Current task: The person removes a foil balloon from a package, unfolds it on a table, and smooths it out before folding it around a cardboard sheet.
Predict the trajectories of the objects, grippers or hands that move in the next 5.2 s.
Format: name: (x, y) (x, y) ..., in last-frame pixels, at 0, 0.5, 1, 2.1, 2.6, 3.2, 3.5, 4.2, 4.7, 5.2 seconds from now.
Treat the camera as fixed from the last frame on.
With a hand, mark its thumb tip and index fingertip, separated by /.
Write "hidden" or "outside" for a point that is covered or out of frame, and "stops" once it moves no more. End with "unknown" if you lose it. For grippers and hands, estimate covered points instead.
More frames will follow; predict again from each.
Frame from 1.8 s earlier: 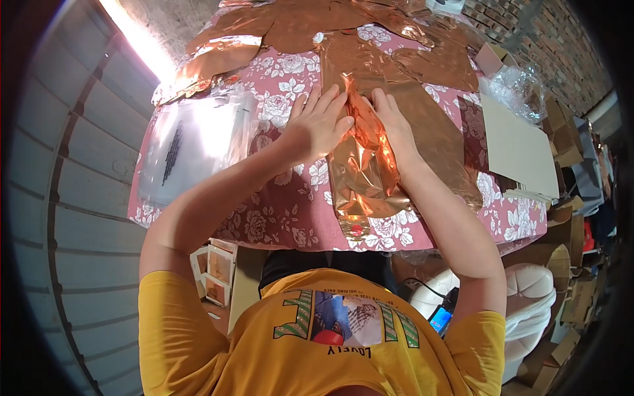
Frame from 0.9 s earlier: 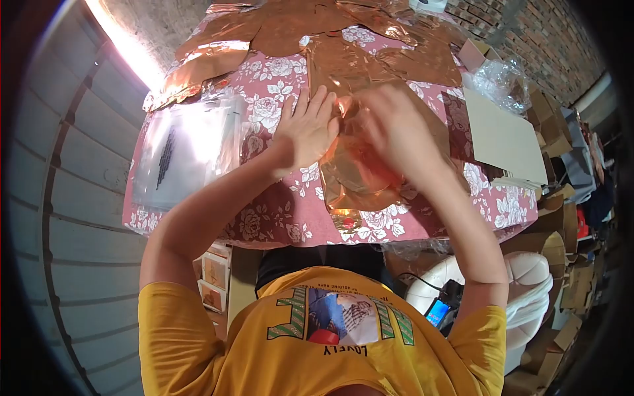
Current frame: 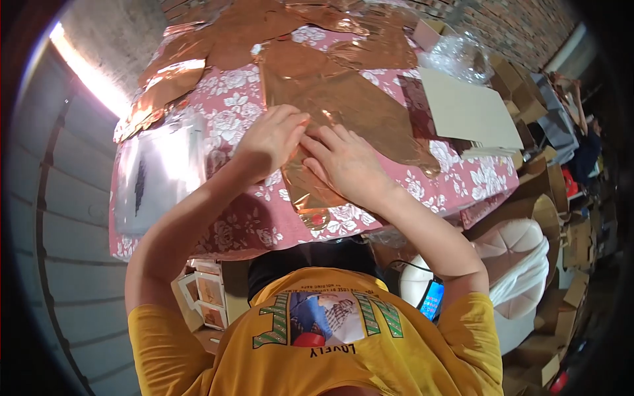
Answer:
copper foil balloon: (327, 111) (326, 121) (316, 124) (307, 128) (310, 128) (309, 133) (310, 133) (308, 128) (314, 122) (316, 124)
left hand: (300, 131)/(304, 118) (299, 134)/(304, 116) (299, 134)/(302, 118) (290, 123)/(299, 98) (294, 128)/(300, 111) (295, 129)/(299, 115) stops
right hand: (310, 163)/(307, 140) (406, 144)/(430, 130) (376, 146)/(383, 141) (314, 210)/(308, 188) (313, 232)/(310, 189) (334, 197)/(326, 173) (326, 201)/(319, 178) (336, 160)/(335, 137) (326, 66)/(317, 61) (307, 61)/(304, 65)

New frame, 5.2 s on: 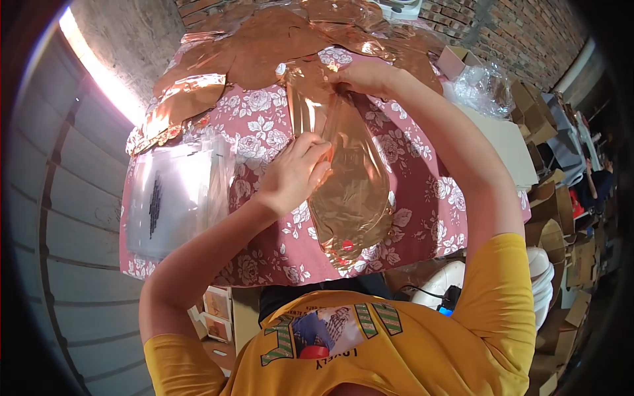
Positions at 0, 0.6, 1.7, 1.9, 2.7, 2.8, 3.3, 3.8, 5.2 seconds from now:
copper foil balloon: (345, 156) (347, 157) (346, 156) (347, 154) (345, 155) (345, 155) (340, 163) (341, 166) (334, 163)
left hand: (325, 167)/(325, 149) (326, 164)/(329, 147) (325, 164)/(330, 145) (324, 164)/(330, 145) (325, 164)/(329, 146) (325, 164)/(329, 146) (325, 164)/(329, 147) (322, 162)/(329, 146) (310, 149)/(321, 118)
right hand: (336, 88)/(332, 91) (350, 104)/(361, 108) (355, 94)/(348, 84) (353, 94)/(342, 84) (323, 105)/(340, 82) (325, 108)/(340, 86) (348, 203)/(355, 163) (344, 142)/(354, 115) (349, 175)/(350, 156)

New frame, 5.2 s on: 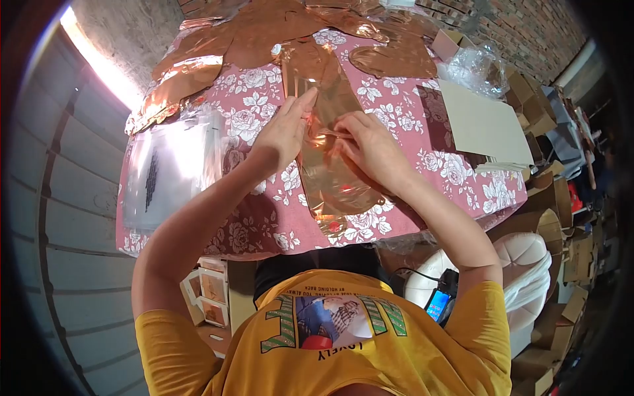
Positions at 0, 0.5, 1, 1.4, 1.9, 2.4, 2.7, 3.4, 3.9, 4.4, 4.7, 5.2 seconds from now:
copper foil balloon: (325, 134) (343, 127) (340, 128) (338, 128) (341, 129) (343, 127) (337, 129) (345, 127) stops
left hand: (302, 120)/(312, 91) (311, 127)/(320, 117) stops
right hand: (340, 144)/(341, 127) (429, 99)/(418, 87) (410, 77)/(406, 72) (353, 99)/(358, 87) (357, 103)/(363, 90) (419, 138)/(424, 100) (386, 151)/(383, 116) (383, 83)/(404, 92) (364, 73)/(372, 82) (349, 76)/(362, 78) (351, 86)/(367, 81) (367, 92)/(379, 76)

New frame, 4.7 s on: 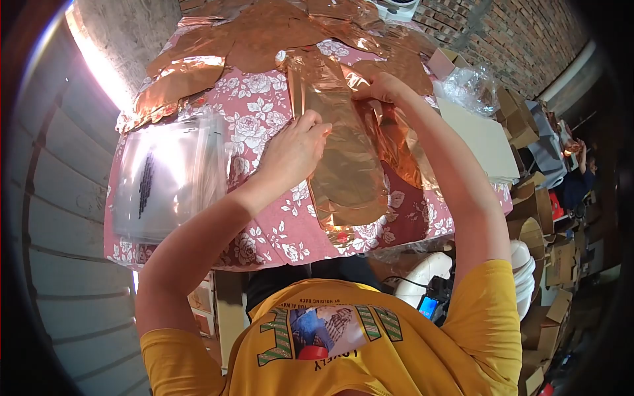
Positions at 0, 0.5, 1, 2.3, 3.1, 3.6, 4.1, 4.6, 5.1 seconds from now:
copper foil balloon: (349, 137) (349, 136) (350, 137) (333, 144) (340, 143) (337, 144) (331, 145) (332, 144) (331, 150)
right hand: (353, 99)/(368, 95) (370, 106)/(381, 91) (432, 149)/(438, 142) (344, 181)/(339, 171) (339, 200)/(336, 188) (341, 173)/(336, 139) (334, 149)/(335, 118) (334, 133)/(338, 107) (337, 177)/(334, 131)

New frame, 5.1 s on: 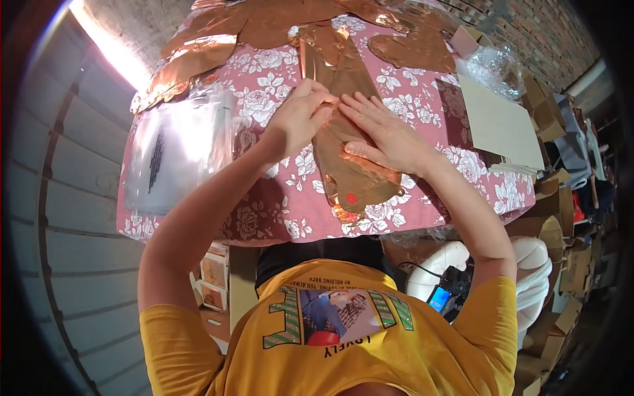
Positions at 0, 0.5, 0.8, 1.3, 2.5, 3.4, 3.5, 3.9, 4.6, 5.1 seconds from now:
copper foil balloon: (341, 124) (342, 123) (343, 124) (341, 122) (343, 104) (376, 117) (349, 110) (356, 111) (351, 140) (358, 126)
cardboard sheet: (500, 126) (500, 126) (500, 126) (500, 126) (500, 126) (500, 126) (500, 126) (505, 125) (330, 90) (329, 84)
left hand: (328, 110)/(332, 102) (327, 110)/(334, 102) (330, 113)/(338, 102) (335, 191)/(342, 148) (338, 201)/(342, 148) (350, 206)/(364, 164) (352, 210)/(364, 164) (335, 222)/(346, 159) (336, 220)/(343, 157) (334, 215)/(345, 159)

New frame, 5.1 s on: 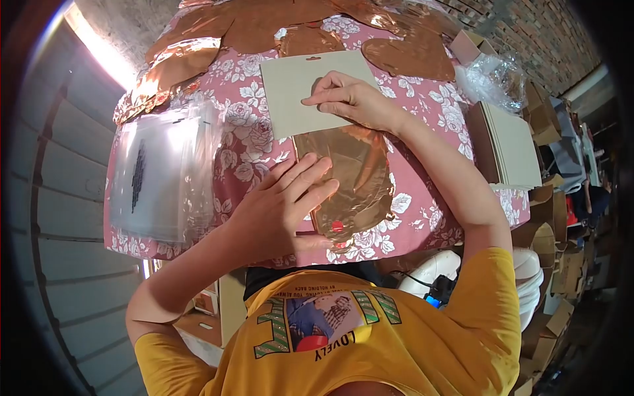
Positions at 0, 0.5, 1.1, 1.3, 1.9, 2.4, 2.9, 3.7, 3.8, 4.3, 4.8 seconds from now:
copper foil balloon: (347, 147) (337, 146) (342, 147) (347, 148) (348, 152) (355, 150) (351, 152) (326, 82) (325, 82) (327, 86) (323, 88)
cardboard sheet: (318, 94) (323, 94) (323, 93) (325, 92) (325, 91) (326, 91) (325, 91) (278, 76) stops
left hand: (320, 242)/(331, 185) (308, 241)/(336, 184) (296, 212)/(336, 186) (302, 194)/(341, 171) (293, 168)/(320, 139) (301, 158)/(319, 138) (298, 154)/(322, 113) (302, 112)/(293, 120) (302, 108)/(290, 118) (302, 109)/(287, 115) (303, 97)/(288, 110)
right hand: (322, 111)/(306, 105) (322, 112)/(304, 105) (323, 112)/(305, 106) (323, 111)/(306, 105) (323, 110)/(308, 104) (323, 110)/(308, 104) (323, 110)/(308, 104) (338, 81)/(323, 81) (346, 75)/(330, 76) (374, 41)/(349, 57) (363, 101)/(374, 105)

